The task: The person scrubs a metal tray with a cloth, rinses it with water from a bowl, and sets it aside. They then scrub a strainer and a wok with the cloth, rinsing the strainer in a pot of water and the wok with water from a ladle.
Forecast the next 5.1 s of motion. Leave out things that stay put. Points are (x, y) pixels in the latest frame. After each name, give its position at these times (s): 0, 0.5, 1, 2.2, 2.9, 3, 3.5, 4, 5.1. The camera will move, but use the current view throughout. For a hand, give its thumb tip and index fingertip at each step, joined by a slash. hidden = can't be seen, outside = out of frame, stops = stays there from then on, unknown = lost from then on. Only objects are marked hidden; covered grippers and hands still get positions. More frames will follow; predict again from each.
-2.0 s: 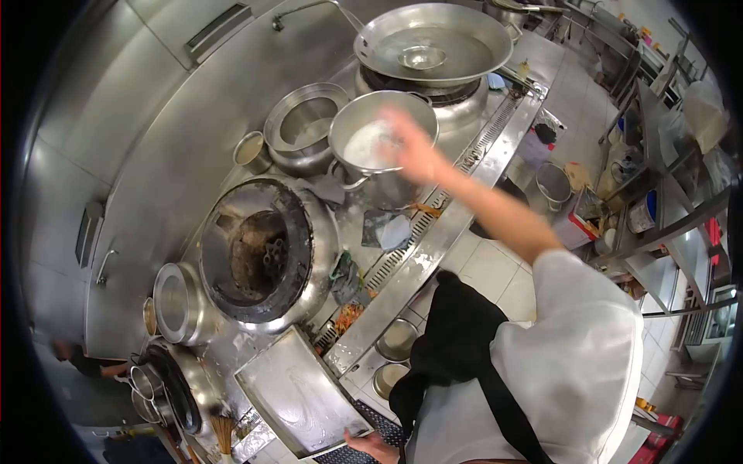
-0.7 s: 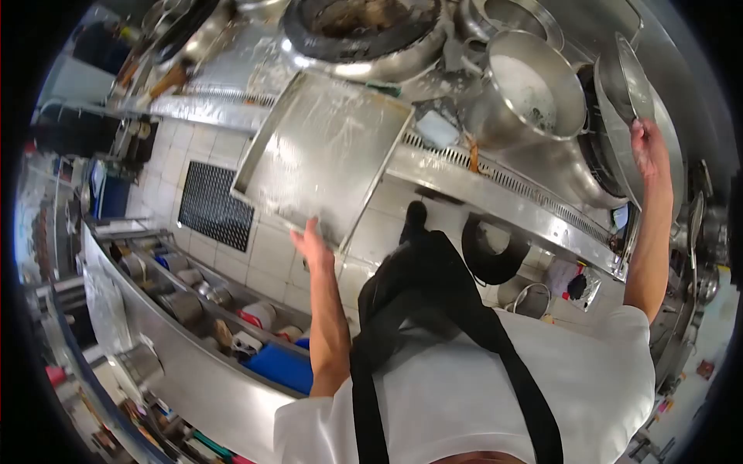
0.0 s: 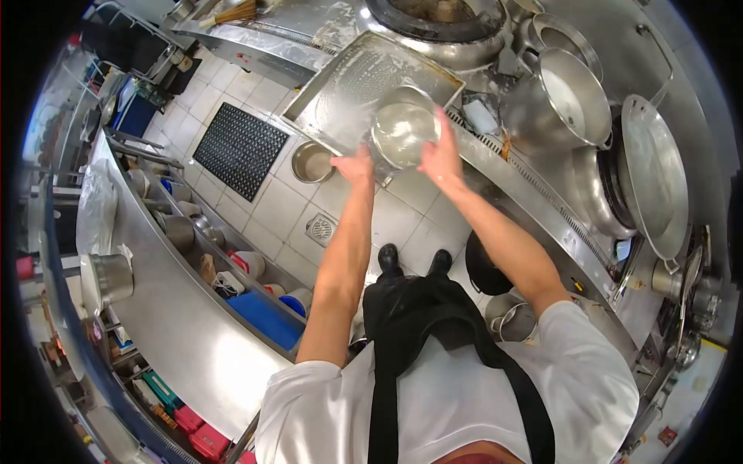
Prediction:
rectangular metal tray: (365, 99) (364, 95) (434, 29) (401, 122) (402, 117) (403, 107) (512, 56) (442, 120) (433, 114)
small steel bowl: (406, 128) (675, 181) (652, 196) (481, 173) (669, 155) (681, 187) (651, 177) (661, 160) (677, 160)
left hand: (361, 146)/(337, 154) (298, 101)/(297, 100) (396, 55)/(385, 31) (406, 154)/(361, 168) (326, 119)/(331, 115) (320, 97)/(327, 94) (486, 72)/(471, 55) (425, 193)/(437, 185) (409, 167)/(421, 160)
right hand: (432, 142)/(440, 105) (669, 197)/(690, 189) (649, 213)/(648, 210) (489, 196)/(509, 170) (662, 179)/(685, 172) (672, 201)/(691, 195) (646, 193)/(643, 191) (663, 189)/(661, 187) (668, 179)/(687, 168)

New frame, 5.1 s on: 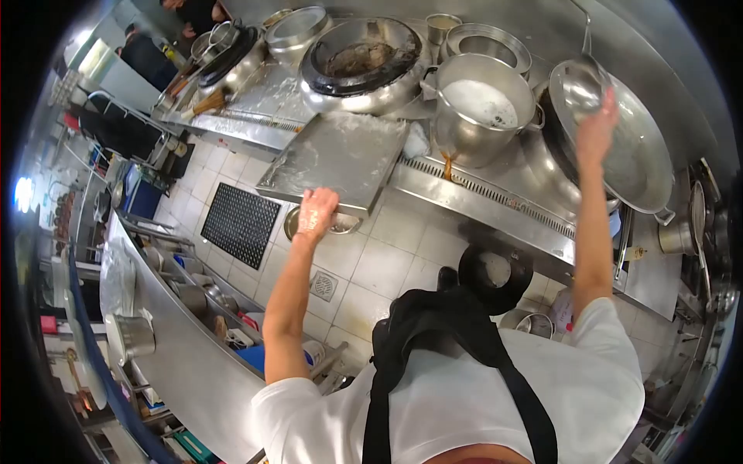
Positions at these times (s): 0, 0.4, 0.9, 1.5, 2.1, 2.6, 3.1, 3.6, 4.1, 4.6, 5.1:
rectangular metal tray: (337, 160) (372, 110) (339, 146) (271, 167) (318, 90) (276, 118) (290, 177) (291, 172) (278, 158) (256, 145) (189, 176)
small steel bowl: (579, 88) (605, 136) (521, 42) (246, 146) (630, 129) (590, 95) (428, 93) (245, 193) (574, 107) (502, 66) hidden
left hand: (331, 207)/(335, 200) (325, 112)/(329, 95) (315, 187)/(319, 180) (297, 193)/(299, 184) (286, 91)/(280, 73) (217, 136)/(218, 131) (271, 218)/(272, 212) (281, 199)/(273, 209) (238, 167)/(243, 163) (220, 154)/(221, 152) (170, 204)/(178, 201)
right hand: (591, 117)/(607, 91) (606, 153)/(609, 149) (506, 95)/(498, 88) (334, 141)/(339, 113) (622, 150)/(643, 150) (597, 125)/(598, 129) (500, 122)/(499, 123) (329, 175)/(335, 142) (587, 119)/(590, 119) (312, 143)/(304, 151) (204, 168)/(207, 164)

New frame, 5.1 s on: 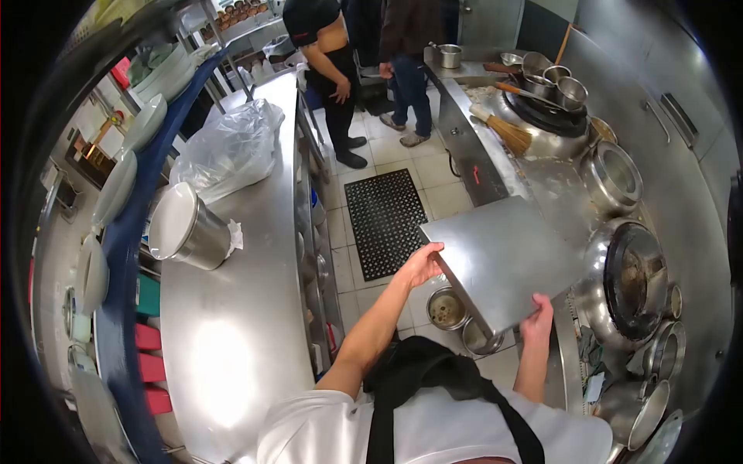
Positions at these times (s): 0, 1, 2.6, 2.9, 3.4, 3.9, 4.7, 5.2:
rectangular metal tray: (504, 262) (384, 142) (288, 49) (285, 63) (267, 86) hidden hidden hidden
left hand: (442, 243)/(448, 246) (303, 199)/(300, 203) (346, 151)/(348, 156) (361, 152)/(365, 156) (403, 144)/(404, 148) (444, 189)/(445, 190) (471, 227)/(472, 227) (576, 381)/(580, 383)
right hand: (537, 295)/(536, 286) (387, 149)/(391, 148) (287, 37)/(287, 39) (295, 52)/(296, 54) (290, 77)/(288, 78) (294, 154)/(290, 157) (385, 384)/(383, 387) (522, 445)/(527, 445)

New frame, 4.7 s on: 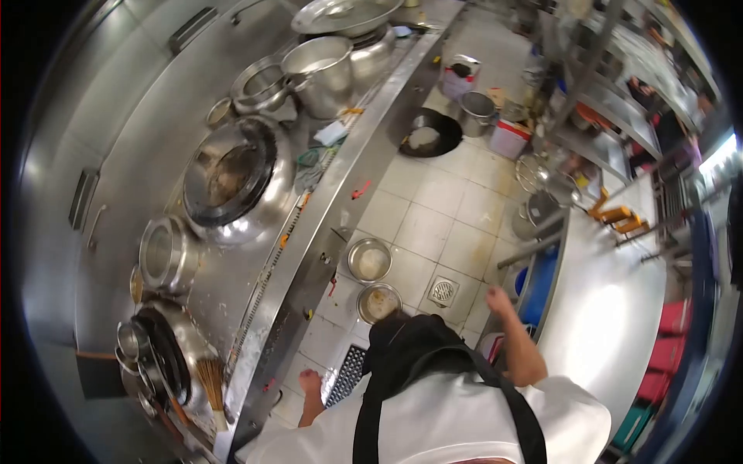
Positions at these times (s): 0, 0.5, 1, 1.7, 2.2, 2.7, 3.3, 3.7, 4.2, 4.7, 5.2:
light blue scrubbing cloth pad: (331, 132) (331, 132) (331, 132) (314, 131) (302, 90) (290, 50) (258, 286) (262, 277) (266, 267) stops
bamboo wok brush: (212, 389) (212, 389) (212, 389) (212, 389) (212, 389) (212, 389) (211, 384) (203, 276) (309, 27) (309, 65) (302, 16)
left hand: (315, 367)/(313, 366) (342, 170)/(340, 164) (333, 207)/(328, 207) (447, 259)/(445, 261) (437, 337)/(436, 337) (327, 399)/(322, 400) (216, 401)/(207, 404) (212, 312)/(202, 304) (281, 296)/(277, 299) (320, 287)/(319, 291) (323, 290)/(324, 294)
right hand: (485, 296)/(487, 292) (420, 152)/(416, 148) (316, 115)/(311, 112) (317, 119)/(305, 118) (316, 67)/(318, 70) (280, 44)/(277, 49) (251, 292)/(246, 284) (209, 297)/(212, 283) (296, 43)/(303, 30) (306, 81)/(313, 79) (296, 18)/(297, 7)

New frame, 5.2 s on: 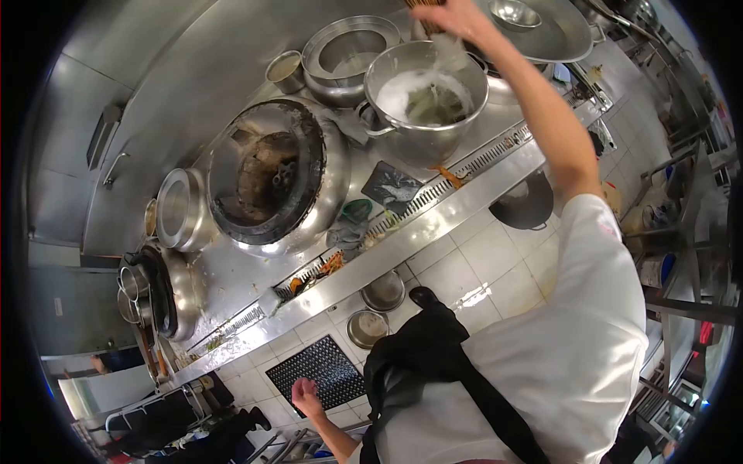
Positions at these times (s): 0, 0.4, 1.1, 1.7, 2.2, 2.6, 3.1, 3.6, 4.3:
light blue scrubbing cloth pad: (269, 302) (269, 302) (269, 302) (269, 302) (269, 301) (267, 238) (249, 261) (236, 280) (265, 287)
bamboo wok brush: (432, 14) (440, 98) (484, 88) (461, 58) (441, 34) hidden hidden hidden hidden
long steel ladle with wooden grip: (154, 330) (154, 330) (154, 330) (154, 330) (154, 330) (154, 330) (154, 330) (154, 330) (137, 313)
left hand: (305, 381)/(305, 379) (315, 391)/(314, 389) (338, 397)/(337, 394) (328, 395)/(327, 394) (307, 363)/(302, 359) (341, 409)/(340, 408) (340, 432)/(343, 431) (161, 382)/(164, 386) (148, 366)/(148, 362)
right hand: (418, 15)/outside (469, 95)/(441, 78) (529, 106)/(508, 74) (427, 24)/(426, 12) (271, 308)/(266, 300) (279, 256)/(273, 244) (430, 90)/(431, 94) (231, 291)/(220, 286) (252, 299)/(252, 286)

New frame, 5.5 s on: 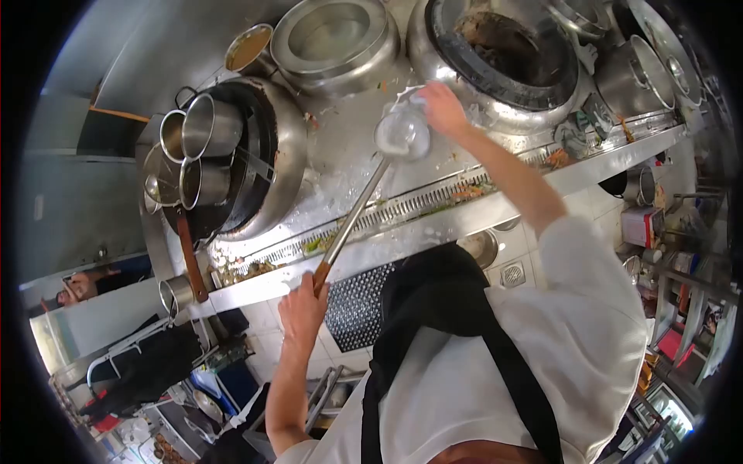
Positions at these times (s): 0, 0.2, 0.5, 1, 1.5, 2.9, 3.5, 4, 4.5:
light blue scrubbing cloth pad: (414, 99) (411, 145) (376, 152) (396, 175) (435, 142) (328, 268) (400, 133) (374, 147) (370, 105)
long steel ladle with wooden grip: (363, 200) (366, 207) (344, 222) (360, 230) (381, 204) (336, 187) (368, 203) (363, 228) (339, 251)
left hand: (328, 287)/(313, 279) (329, 297)/(321, 290) (279, 288)/(278, 283) (311, 312)/(308, 302) (346, 284)/(337, 284) (306, 273)/(323, 257) (338, 274)/(330, 271) (328, 298)/(322, 294) (318, 323)/(311, 322)
right hand: (422, 117)/(420, 102) (416, 144)/(421, 129) (385, 152)/(375, 145) (402, 168)/(400, 156) (433, 155)/(438, 141) (311, 249)/(323, 252) (405, 132)/(408, 121) (368, 139)/(371, 138) (394, 130)/(397, 110)

